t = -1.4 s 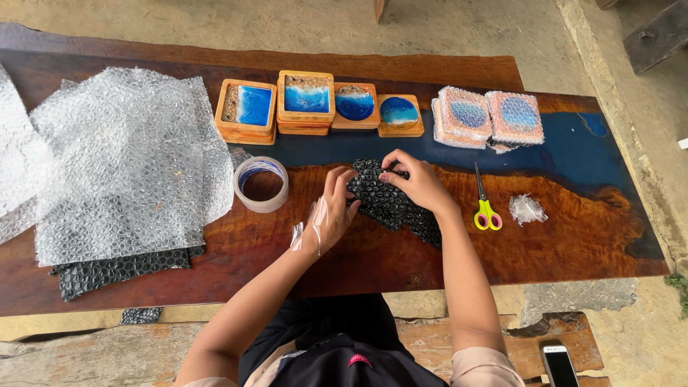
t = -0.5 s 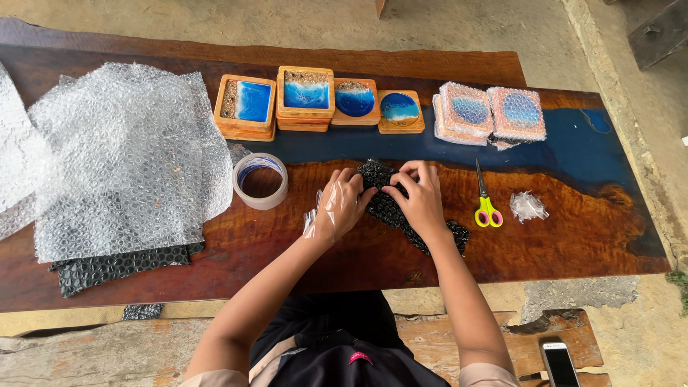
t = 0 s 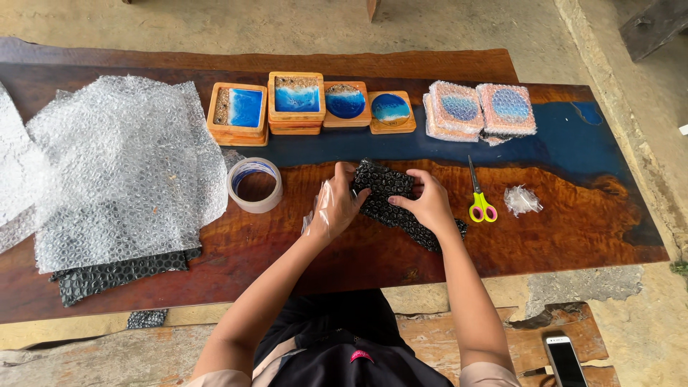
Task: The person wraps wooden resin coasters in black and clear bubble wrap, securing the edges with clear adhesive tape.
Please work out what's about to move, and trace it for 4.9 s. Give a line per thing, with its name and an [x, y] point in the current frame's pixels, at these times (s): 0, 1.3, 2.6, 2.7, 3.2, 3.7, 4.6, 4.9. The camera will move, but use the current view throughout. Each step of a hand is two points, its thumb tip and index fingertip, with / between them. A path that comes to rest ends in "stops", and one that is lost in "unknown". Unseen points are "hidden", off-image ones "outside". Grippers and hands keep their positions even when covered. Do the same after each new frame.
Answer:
coaster in black bubble wrap: [387, 196] [372, 179] [394, 205] [397, 204] [375, 189] [373, 193] [363, 190] [361, 191]
left hand: [369, 189]/[352, 174] [337, 159]/[331, 148] [371, 188]/[369, 177] [375, 187]/[372, 176] [375, 188]/[377, 175] [384, 199]/[382, 163] [364, 159]/[370, 150] [366, 170]/[367, 155]
right hand: [388, 200]/[409, 172] [416, 199]/[421, 193] [390, 201]/[396, 183] [391, 200]/[399, 180] [420, 170]/[418, 160] [384, 187]/[374, 183] [378, 172]/[372, 170] [374, 171]/[372, 171]

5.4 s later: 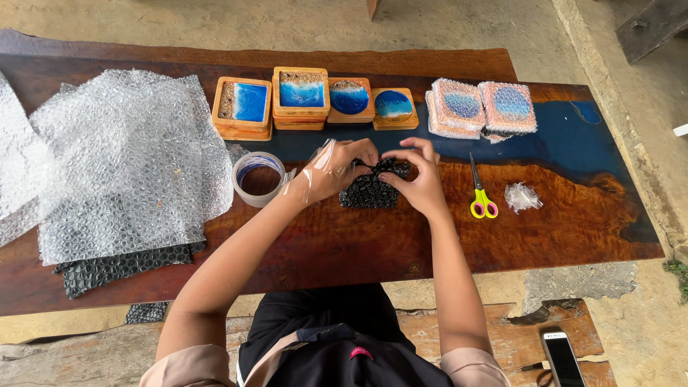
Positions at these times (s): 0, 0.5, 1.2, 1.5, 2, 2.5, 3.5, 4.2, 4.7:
left hand: [374, 171]/[373, 161] [371, 185]/[358, 148] [373, 190]/[362, 156] [379, 195]/[372, 163] [380, 177]/[370, 174] [377, 176]/[372, 167] [372, 166]/[371, 154] [381, 183]/[380, 164] [381, 183]/[382, 164]
right hand: [377, 177]/[385, 156] [380, 175]/[388, 164] [385, 185]/[393, 178] [390, 178]/[396, 174] [389, 175]/[400, 173] [392, 175]/[400, 176] [383, 190]/[382, 173] [381, 183]/[386, 176] [380, 189]/[407, 160]

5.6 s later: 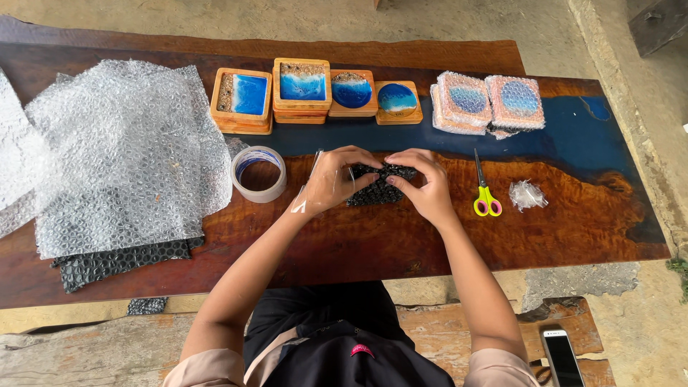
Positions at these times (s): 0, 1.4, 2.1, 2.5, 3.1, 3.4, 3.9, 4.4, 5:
strip of clear tape: hidden [377, 227] [404, 166] [395, 169] [401, 171] [396, 172] [394, 171] hidden hidden
left hand: [376, 173]/[381, 164] [368, 170]/[366, 163] [375, 179]/[372, 181] [375, 180]/[372, 182] [376, 180]/[373, 181] [373, 178]/[372, 179] stops
right hand: [386, 176]/[388, 162] [383, 225]/[389, 223] [391, 153]/[394, 157] [390, 162]/[396, 164] [410, 151]/[399, 152] [398, 172]/[397, 168] [392, 176]/[393, 181] [392, 190]/[390, 180] [380, 166]/[382, 151]

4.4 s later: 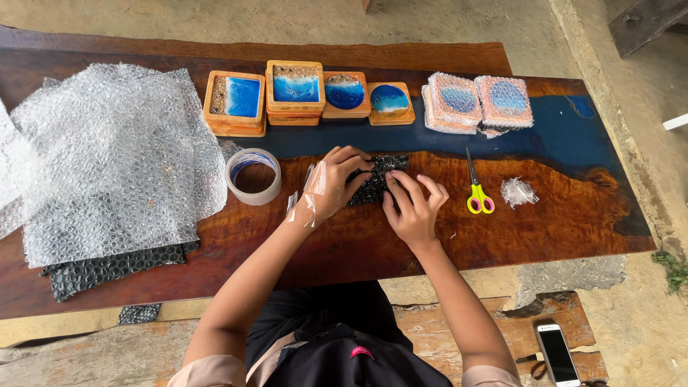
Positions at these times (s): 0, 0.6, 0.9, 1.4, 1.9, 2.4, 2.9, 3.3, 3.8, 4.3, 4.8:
coaster in black bubble wrap: [376, 178] [379, 182] [381, 182] [370, 184] [354, 184] [391, 179] [379, 179] [363, 184] [363, 190] stops
strip of clear tape: hidden hidden hidden hidden [306, 181] [305, 187] [295, 209] [370, 183] [366, 180] [358, 177] [350, 174]
left hand: [371, 172]/[370, 171] [370, 175]/[369, 173] [375, 187]/[376, 171] [361, 183]/[362, 164] [351, 172]/[352, 169] [305, 161]/[311, 159] [307, 163]/[312, 162] [354, 178]/[352, 172] [354, 183]/[354, 175] [355, 187]/[340, 165] [353, 182]/[346, 165]
right hand: [389, 189]/[386, 179] [376, 166]/[379, 151] [381, 173]/[385, 158] [385, 169]/[379, 165] [317, 177]/[324, 171] [312, 174]/[318, 174] [294, 194]/[296, 198] [378, 173]/[383, 173] [357, 165]/[371, 165] [351, 157]/[363, 162] [351, 170]/[364, 169]

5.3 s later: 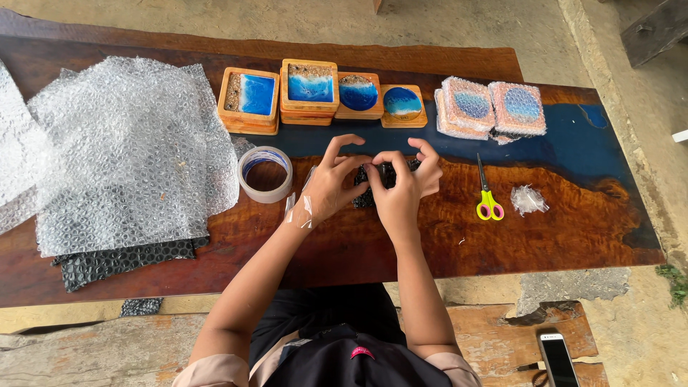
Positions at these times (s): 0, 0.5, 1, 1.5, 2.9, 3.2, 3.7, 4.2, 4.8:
coaster in black bubble wrap: [378, 183] [386, 182] [387, 182] [387, 182] [386, 172] [385, 170] [391, 168] [392, 146] [389, 158]
strip of clear tape: [365, 173] [374, 178] [378, 184] [376, 184] hidden hidden hidden hidden hidden
left hand: [367, 181]/[370, 163] [369, 182]/[372, 165] [373, 181]/[375, 164] [371, 183]/[371, 167] [367, 183]/[362, 163] [369, 183]/[360, 163] [367, 181]/[370, 173] [388, 192]/[386, 182] [357, 159]/[354, 136]
right hand: [369, 164]/[380, 166] [379, 162]/[384, 166] [373, 191]/[385, 176] [384, 185]/[382, 189] [395, 191]/[382, 182] [384, 198]/[369, 187] [397, 169]/[398, 154] [403, 162]/[407, 146] [393, 174]/[400, 154]

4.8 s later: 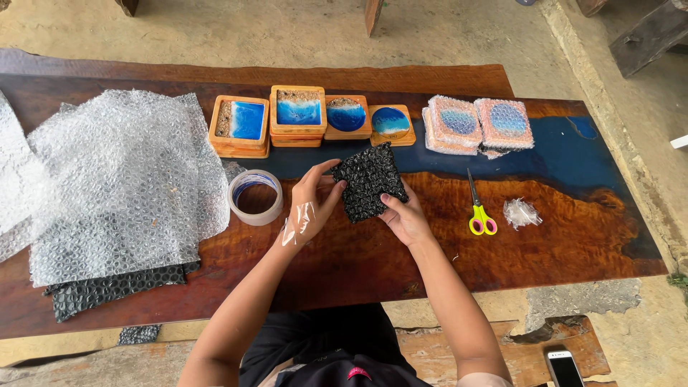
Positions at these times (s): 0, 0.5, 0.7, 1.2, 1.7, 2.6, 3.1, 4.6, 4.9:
coaster in black bubble wrap: [370, 183] [371, 175] [373, 173] [442, 145] [461, 111] [458, 117] stops
clear bubble wrap sheet: [178, 166] [178, 166] [178, 166] [178, 166] [178, 166] [178, 166] [169, 169] [364, 219] [364, 215]
left hand: [343, 183]/[339, 161] [359, 191]/[338, 151] [359, 195]/[335, 152] [370, 209]/[356, 165] [368, 219]/[362, 184] [220, 211]/[210, 195] [176, 228]/[181, 209] [335, 258]/[335, 240] [336, 256]/[337, 235]
right hand: [380, 196]/[386, 176] [374, 191]/[386, 168] [385, 183]/[395, 168] [469, 153]/[472, 156] [489, 112]/[495, 128] [294, 230]/[283, 229] [219, 215]/[223, 227] [353, 239]/[355, 203] [391, 194]/[389, 180]

